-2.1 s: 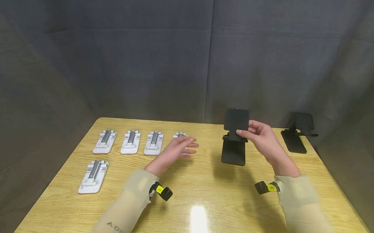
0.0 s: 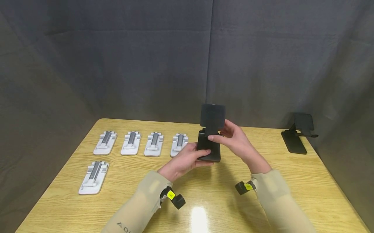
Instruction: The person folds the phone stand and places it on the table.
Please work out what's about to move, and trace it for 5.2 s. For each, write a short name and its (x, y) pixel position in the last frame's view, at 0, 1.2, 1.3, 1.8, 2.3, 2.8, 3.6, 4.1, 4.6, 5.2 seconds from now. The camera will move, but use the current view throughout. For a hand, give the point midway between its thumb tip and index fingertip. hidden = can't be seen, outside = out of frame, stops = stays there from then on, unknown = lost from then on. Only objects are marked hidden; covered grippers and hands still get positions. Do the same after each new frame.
black folding phone stand: (211, 133) (213, 133) (213, 134) (215, 136) (213, 135) (212, 135) (213, 137) (210, 138) (208, 140) (203, 139)
left hand: (211, 146) (212, 147) (213, 147) (214, 149) (213, 147) (213, 148) (213, 149) (210, 148) (208, 147) (203, 138)
right hand: (211, 128) (211, 127) (212, 127) (213, 127) (212, 125) (222, 115) (221, 114) (218, 117) (217, 119) (209, 132)

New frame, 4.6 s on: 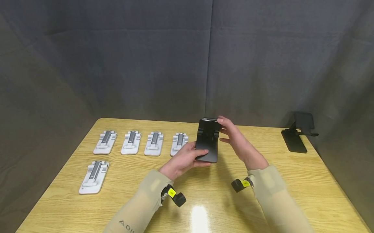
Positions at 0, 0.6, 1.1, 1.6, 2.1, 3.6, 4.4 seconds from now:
black folding phone stand: (208, 140) (203, 138) (202, 138) (202, 138) (202, 136) (198, 133) hidden
left hand: (208, 146) (203, 137) (199, 131) (200, 130) (199, 132) (197, 133) unknown
right hand: (217, 119) (209, 131) (210, 132) (211, 131) (210, 133) (210, 136) unknown

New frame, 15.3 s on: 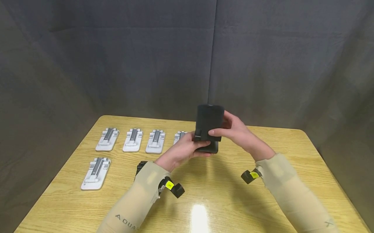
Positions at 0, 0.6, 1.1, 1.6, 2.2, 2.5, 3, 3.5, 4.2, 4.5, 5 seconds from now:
left hand: (211, 137) (212, 138) (212, 139) (214, 141) (213, 138) (211, 137) (212, 138) (212, 138) (208, 136) (207, 131) (202, 124)
right hand: (210, 123) (212, 125) (213, 123) (214, 122) (215, 121) (220, 112) (222, 105) (219, 105) (217, 111) (216, 114) (216, 117)

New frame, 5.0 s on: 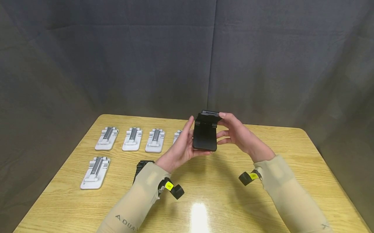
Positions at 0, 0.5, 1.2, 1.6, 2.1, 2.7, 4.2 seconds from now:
black folding phone stand: (206, 130) (205, 133) (203, 133) (205, 130) (206, 127) (201, 130) (178, 176)
left hand: (202, 123) (201, 123) (202, 123) (202, 125) (204, 132) (197, 131) (177, 163)
right hand: (216, 116) (214, 119) (211, 122) (213, 122) (213, 126) (209, 129) (186, 167)

